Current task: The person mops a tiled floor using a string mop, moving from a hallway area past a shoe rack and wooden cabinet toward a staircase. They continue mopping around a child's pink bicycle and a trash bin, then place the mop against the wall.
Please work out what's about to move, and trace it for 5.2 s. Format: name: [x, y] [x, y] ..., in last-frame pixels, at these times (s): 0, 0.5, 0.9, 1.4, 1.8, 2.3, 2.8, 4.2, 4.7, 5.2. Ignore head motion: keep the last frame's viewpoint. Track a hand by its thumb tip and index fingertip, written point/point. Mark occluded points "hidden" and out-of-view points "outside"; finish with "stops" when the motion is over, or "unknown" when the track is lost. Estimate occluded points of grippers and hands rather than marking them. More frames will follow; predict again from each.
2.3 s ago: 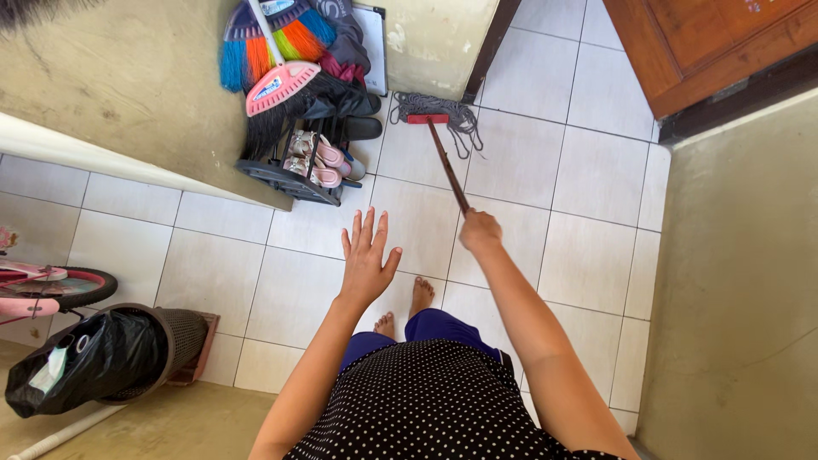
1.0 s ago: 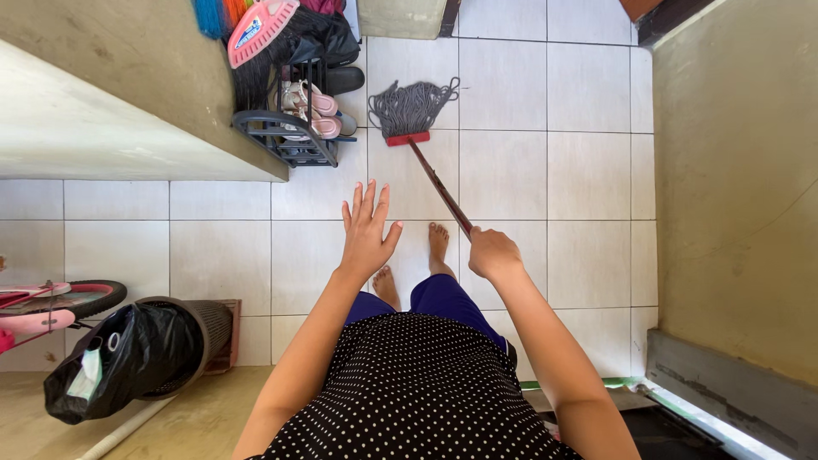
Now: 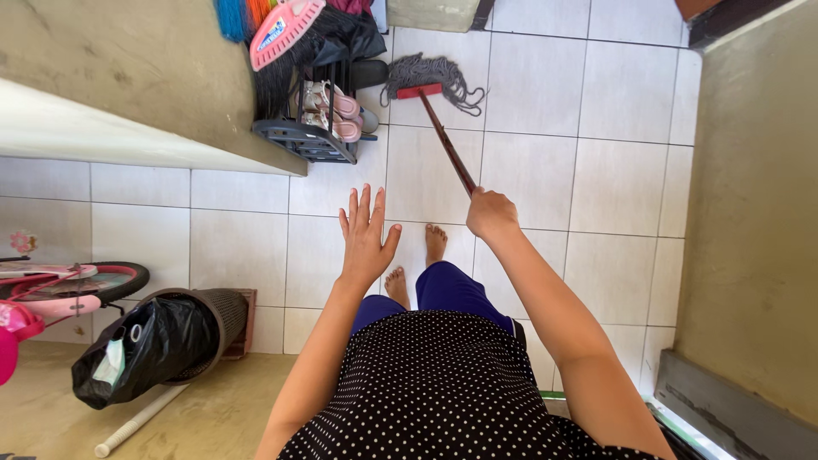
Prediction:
string mop with red handle: [436, 123] [442, 78] [443, 115] [438, 218] [424, 266] [415, 203] [397, 174] [72, 234] outside outside
left hand: [397, 227]/[382, 191] [405, 216]/[387, 180] [402, 251]/[385, 216] [422, 292]/[417, 257] [463, 311]/[461, 264] [443, 228]/[434, 212] [394, 196]/[388, 193] [6, 381]/outside outside outside
right hand: [484, 213]/[485, 193] [469, 164]/[474, 148] [480, 212]/[484, 193] [492, 314]/[492, 296] [479, 322]/[479, 312] [479, 196]/[458, 195] [399, 169]/[388, 180] [19, 258]/[44, 271] outside outside

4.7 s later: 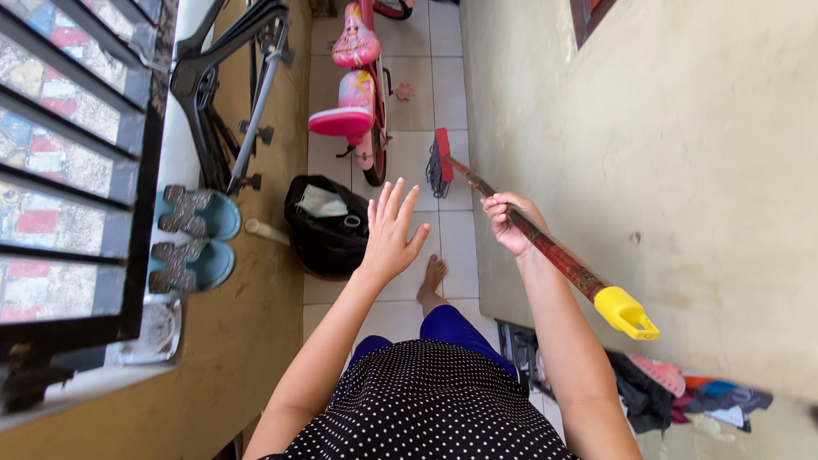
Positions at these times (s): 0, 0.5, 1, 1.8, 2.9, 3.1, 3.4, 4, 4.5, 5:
string mop with red handle: [529, 230] [528, 138] [523, 43] [465, 11] outside outside outside outside [483, 18] outside
left hand: [426, 228]/[414, 188] [457, 120]/[446, 81] [452, 33]/outside outside outside outside outside [439, 15]/outside [470, 52]/[462, 20] [463, 51]/[456, 21]
right hand: [498, 193]/[487, 199] [502, 115]/[505, 118] [500, 20]/[502, 24] [486, 43]/[488, 46] [491, 12]/[492, 10] outside/[483, 14] outside [498, 42]/[494, 36] [519, 68]/[514, 74] [529, 36]/[522, 44]

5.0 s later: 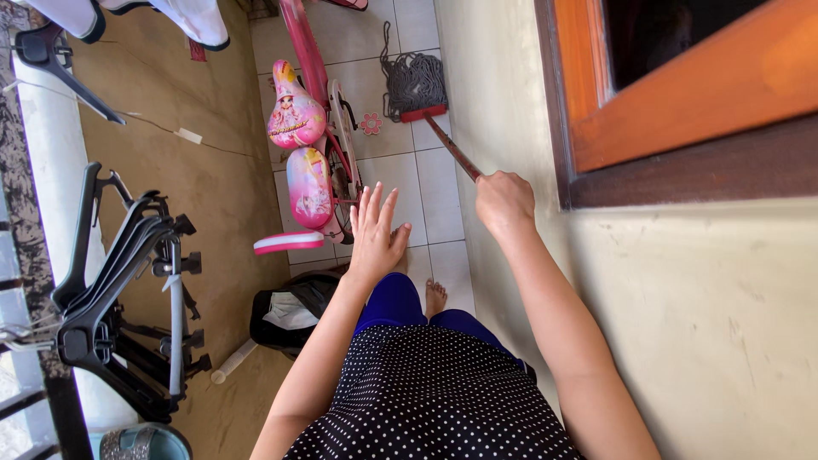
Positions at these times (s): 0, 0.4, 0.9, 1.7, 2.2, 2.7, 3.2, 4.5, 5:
string mop with red handle: [435, 126] [398, 38] [383, 12] [399, 107] [419, 190] [405, 145] [351, 49] [399, 174] [405, 182]
left hand: [407, 227]/[393, 190] [372, 169]/[356, 131] [343, 150]/[325, 114] [393, 218]/[377, 181] [421, 266]/[407, 231] [406, 233]/[391, 198] [358, 170]/[335, 133] [417, 267]/[400, 233] [419, 272]/[402, 237]
right hand: [492, 193]/[486, 191] [469, 118]/[461, 108] [440, 95]/[433, 80] [457, 195]/[455, 181] [493, 249]/[479, 238] [482, 207]/[477, 206] [436, 115]/[428, 103] [489, 194]/[487, 192] [487, 202]/[486, 208]

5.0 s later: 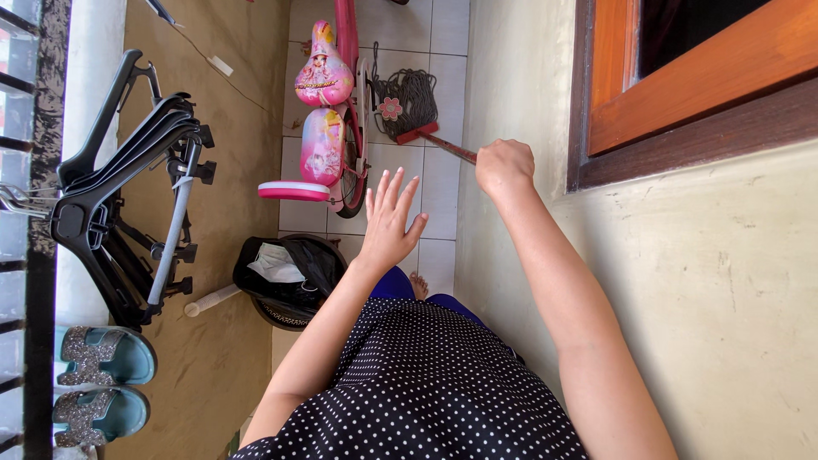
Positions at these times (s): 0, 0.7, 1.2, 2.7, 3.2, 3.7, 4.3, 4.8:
string mop with red handle: [426, 135] [390, 41] outside [427, 166] [434, 163] [428, 75] [440, 60] [452, 131]
left hand: [424, 217]/[415, 179] [390, 152]/[378, 116] [355, 107]/[341, 73] [410, 243]/[398, 207] [408, 233]/[397, 196] [377, 200]/[370, 160] [365, 194]/[359, 157] [410, 257]/[407, 221]
right hand: [498, 168]/[495, 175] [471, 104]/[465, 98] [428, 57]/[430, 42] [467, 250]/[466, 246] [459, 237]/[460, 232] [463, 154]/[468, 154] [469, 152]/[471, 129] [479, 235]/[481, 213]

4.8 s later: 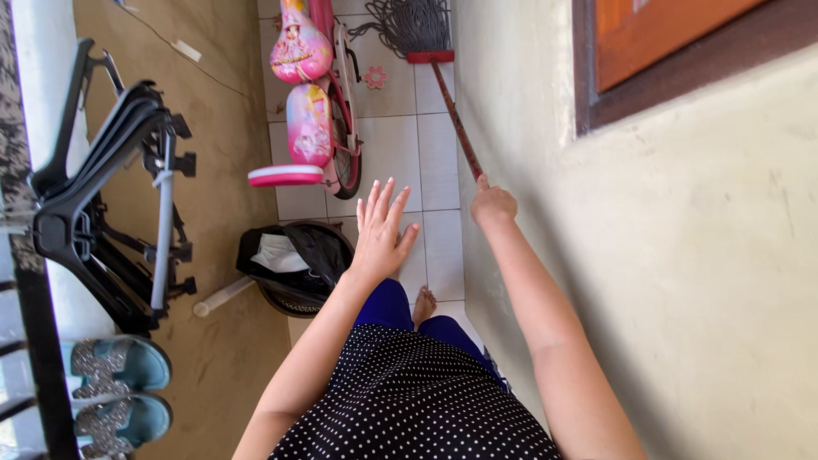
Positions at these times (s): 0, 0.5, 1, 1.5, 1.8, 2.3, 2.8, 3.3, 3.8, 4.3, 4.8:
string mop with red handle: [444, 87] [454, 203] [459, 199] [442, 92] [428, 22] [428, 28] [429, 99] [434, 211] [438, 203] [413, 96] [387, 25]
left hand: [414, 228]/[406, 188] [447, 303]/[442, 268] [440, 307]/[431, 272] [405, 222]/[394, 183] [373, 176]/[359, 139] [368, 176]/[353, 138] [402, 237]/[391, 201] [429, 298]/[417, 265] [424, 295]/[413, 261] [395, 234]/[383, 199] [365, 192]/[352, 156]
right hand: [485, 196]/[485, 173] [489, 297]/[491, 272] [482, 284]/[485, 276] [479, 194]/[479, 181] [475, 124]/[474, 106] [475, 124]/[470, 103] [481, 201]/[475, 181] [494, 299]/[488, 283] [505, 289]/[494, 266] [481, 185]/[470, 164] [448, 128]/[439, 109]

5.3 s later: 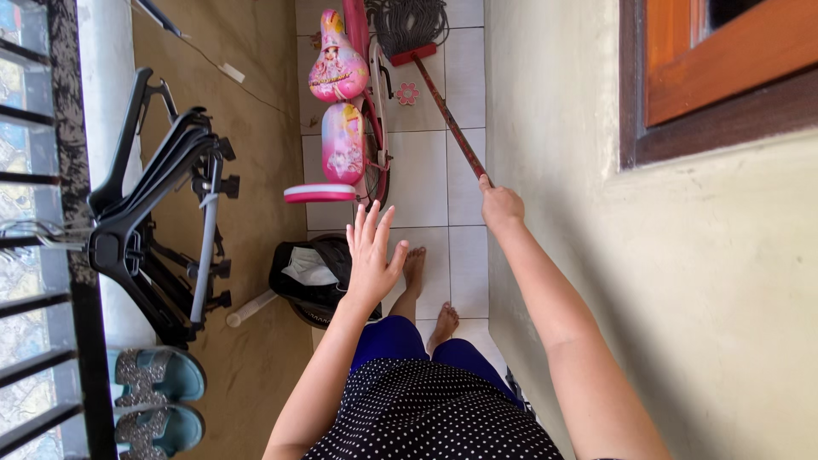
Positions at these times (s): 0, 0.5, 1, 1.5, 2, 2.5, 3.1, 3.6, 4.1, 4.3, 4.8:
string mop with red handle: [431, 86] [441, 198] [441, 294] [422, 228] [410, 184] [417, 240] [425, 373] [429, 410] [425, 311] [426, 259] [430, 223]
left hand: [404, 243]/[391, 209] [431, 323]/[419, 290] [436, 371]/[422, 340] [394, 360]/[380, 326] [344, 359]/[331, 327] [382, 390]/[372, 360] outside/[415, 448] outside/[409, 454] [383, 431]/[373, 400] [371, 414]/[360, 385] [366, 404]/[356, 373]
right hand: [494, 195]/[483, 175] [490, 291]/[488, 273] [489, 380]/[488, 363] [458, 318]/[461, 299] [444, 281]/[444, 261] [457, 335]/[455, 314] outside/[472, 446] outside [445, 398]/[452, 387] [452, 350]/[455, 324] [463, 307]/[465, 287]

